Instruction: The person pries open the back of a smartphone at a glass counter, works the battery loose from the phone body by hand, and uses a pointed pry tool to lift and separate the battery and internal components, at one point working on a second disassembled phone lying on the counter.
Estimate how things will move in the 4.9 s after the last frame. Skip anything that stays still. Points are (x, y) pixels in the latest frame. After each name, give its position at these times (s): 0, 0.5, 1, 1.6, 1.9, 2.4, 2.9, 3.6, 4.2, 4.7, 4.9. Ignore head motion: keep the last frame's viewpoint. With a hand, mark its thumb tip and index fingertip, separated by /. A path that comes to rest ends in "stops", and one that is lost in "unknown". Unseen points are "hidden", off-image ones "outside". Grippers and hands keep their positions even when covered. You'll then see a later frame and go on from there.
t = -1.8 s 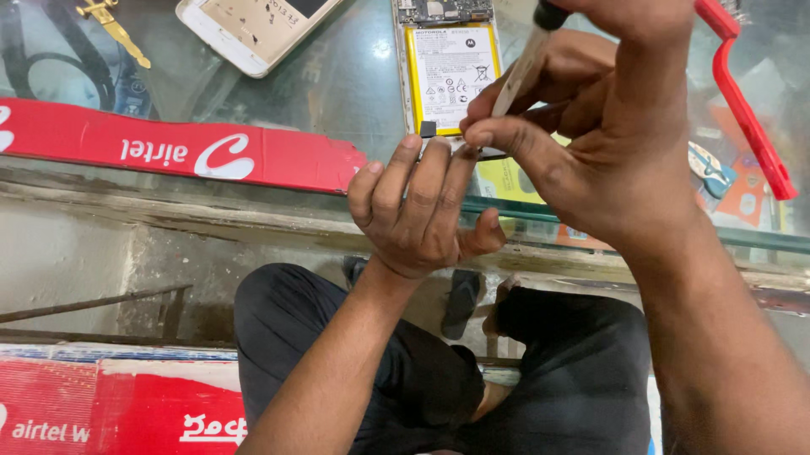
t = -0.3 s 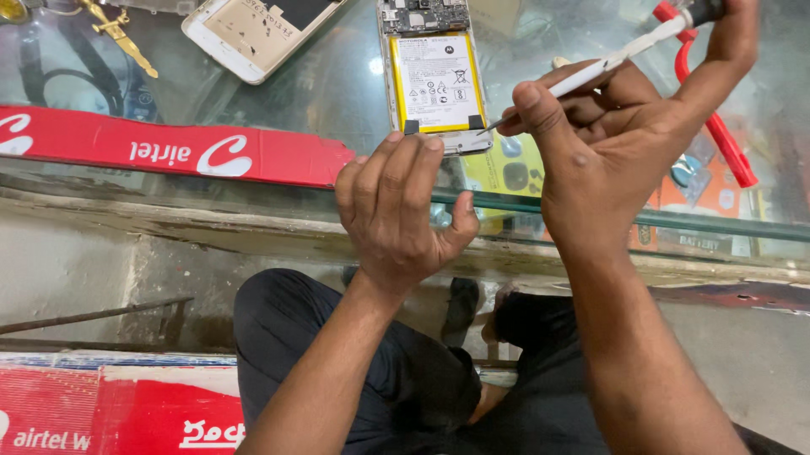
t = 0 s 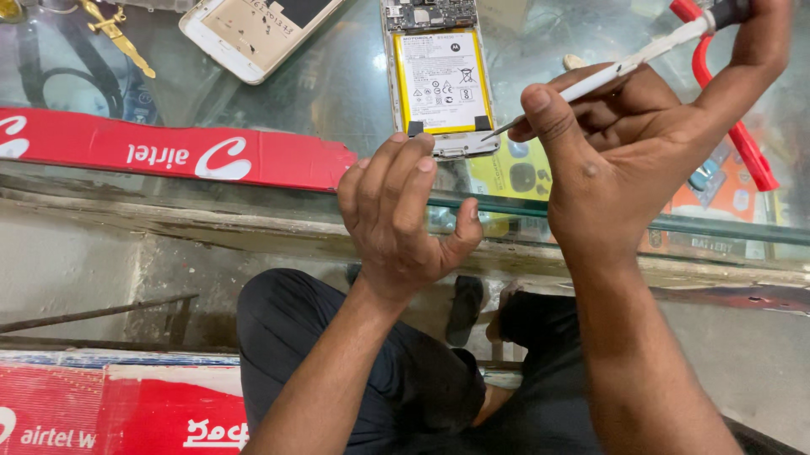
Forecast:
white precision screwdriver: (618, 71) (609, 86) (599, 70) (345, 39) (342, 53) (338, 63) (439, 60) (604, 164) (599, 159) (593, 157) (601, 161)
left hand: (469, 196)/(427, 166) (480, 217)/(436, 165) (504, 212)/(464, 145) (531, 212)/(502, 166) (533, 211)/(505, 162) (533, 220)/(502, 170) (522, 212)/(492, 152) (464, 171)/(450, 145) (467, 192)/(456, 148) (472, 202)/(461, 142) (474, 201)/(462, 141)
right hand: (545, 97)/(743, 12) (582, 114)/(695, 60) (616, 79)/(642, 83) (378, 61)/(360, 41) (377, 75)/(355, 52) (364, 82)/(347, 59) (479, 79)/(470, 60) (632, 163)/(631, 159) (615, 152)/(621, 140) (606, 155)/(615, 145) (622, 156)/(625, 155)

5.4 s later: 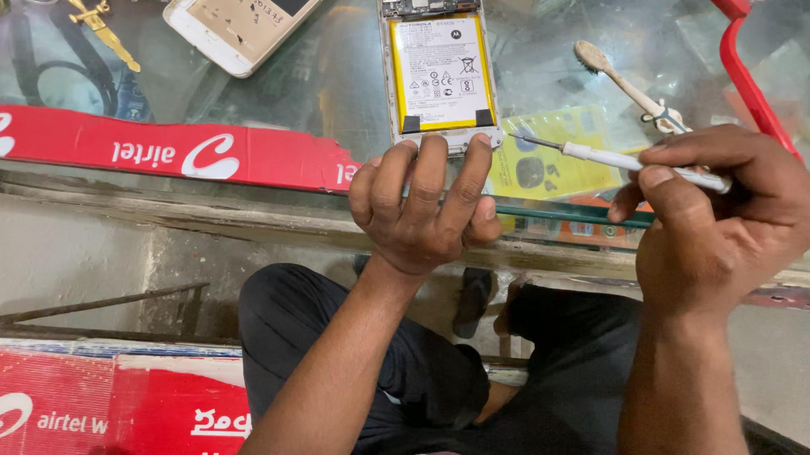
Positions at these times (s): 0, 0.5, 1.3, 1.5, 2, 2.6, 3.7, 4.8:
white precision screwdriver: (625, 162) (611, 163) (621, 166) (618, 160) (604, 158) (614, 164) (620, 166) (643, 152)
right hand: (664, 161)/(660, 168) (639, 165)/(635, 166) (662, 170)/(654, 173) (656, 157)/(651, 161) (632, 157)/(635, 156) (654, 160)/(646, 163) (654, 164)/(650, 175) (688, 161)/(678, 154)

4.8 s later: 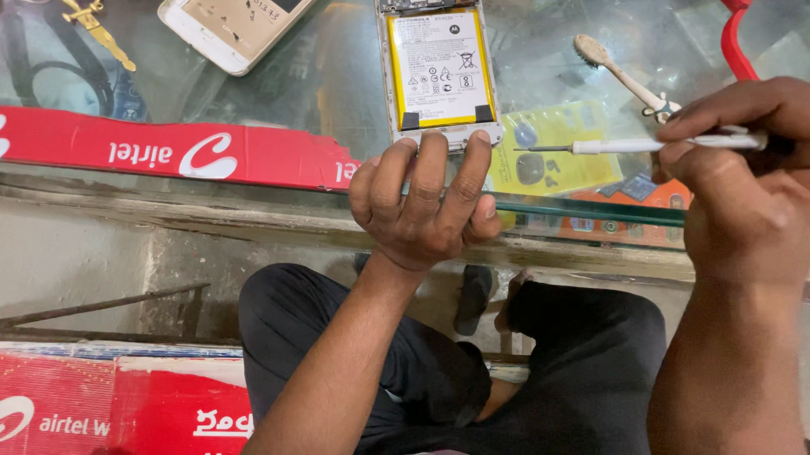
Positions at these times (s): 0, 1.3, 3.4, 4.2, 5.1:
white precision screwdriver: (643, 145) (647, 147) (620, 135) (608, 144) (607, 145)
right hand: (688, 154)/(678, 147) (694, 159)/(682, 150) (665, 136)/(655, 133) (643, 145)/(641, 143) (640, 140)/(637, 140)

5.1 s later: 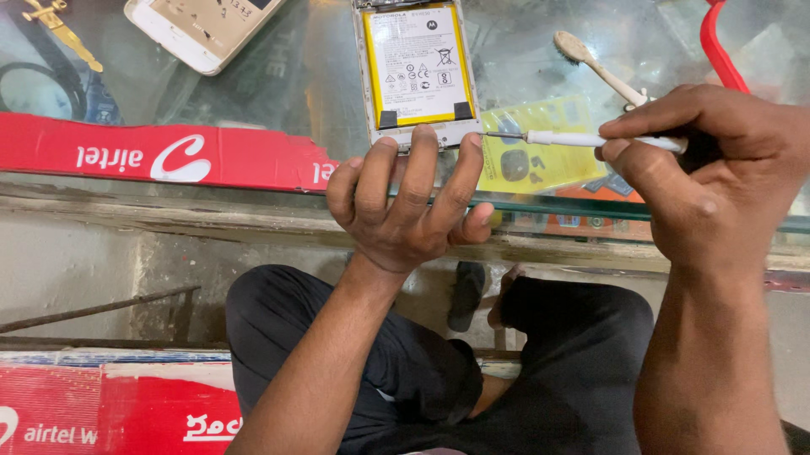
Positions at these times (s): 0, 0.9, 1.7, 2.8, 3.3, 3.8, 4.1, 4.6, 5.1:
white precision screwdriver: (592, 140) (593, 142) (592, 143) (656, 138) (642, 134) stops
right hand: (625, 135)/(621, 136) (620, 136)/(620, 136) (622, 135)/(620, 134) (690, 153)/(684, 148) stops

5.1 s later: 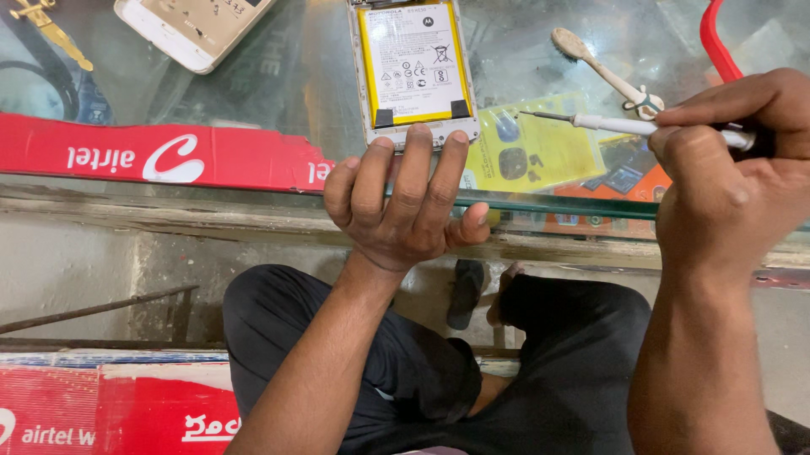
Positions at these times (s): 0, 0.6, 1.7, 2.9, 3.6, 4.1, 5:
right hand: (687, 151)/(681, 147) (687, 149)/(678, 145) (658, 152)/(658, 146) (652, 140)/(654, 137) (669, 139)/(669, 139) (671, 145)/(669, 140) (677, 148)/(668, 135)

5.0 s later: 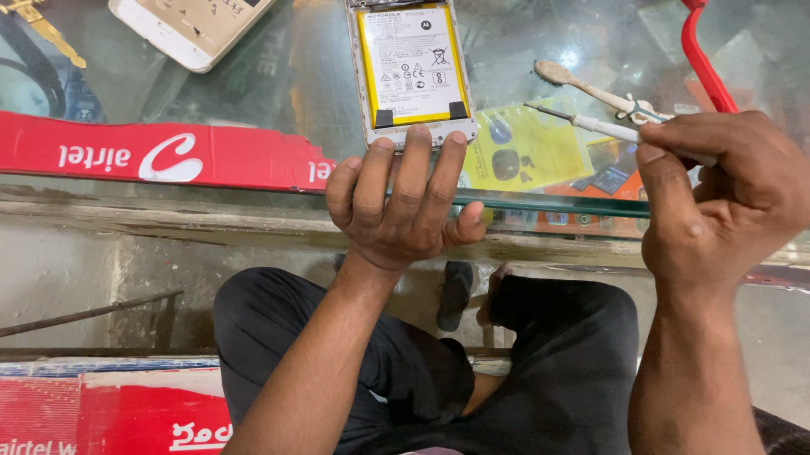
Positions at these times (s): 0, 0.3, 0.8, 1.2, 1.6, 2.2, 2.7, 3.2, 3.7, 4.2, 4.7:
white precision screwdriver: (630, 135) (631, 134) (633, 136) (632, 136) (590, 157) (593, 148) (587, 134) (548, 102) stops
opened smartphone with yellow-edged battery: (410, 57) (410, 57) (410, 58) (410, 56) (415, 57) (415, 55) (418, 55) (426, 43) (430, 41) (427, 44) (415, 52)
left hand: (474, 208)/(457, 132) (474, 209)/(457, 132) (476, 209)/(458, 132) (475, 209)/(459, 132) (477, 211)/(462, 134) (477, 202)/(436, 172) (479, 204)/(440, 174) (465, 179)/(439, 171) (487, 199)/(449, 168) (483, 188)/(452, 114) (463, 192)/(436, 117)
right hand: (661, 150)/(653, 137) (661, 152)/(655, 139) (658, 146)/(656, 141) (658, 148)/(655, 143) (624, 170)/(628, 160) (615, 160)/(621, 153) (618, 170)/(605, 147) (476, 166)/(473, 135) (528, 106)/(532, 100) (537, 117)/(526, 101) (495, 126)/(493, 130)

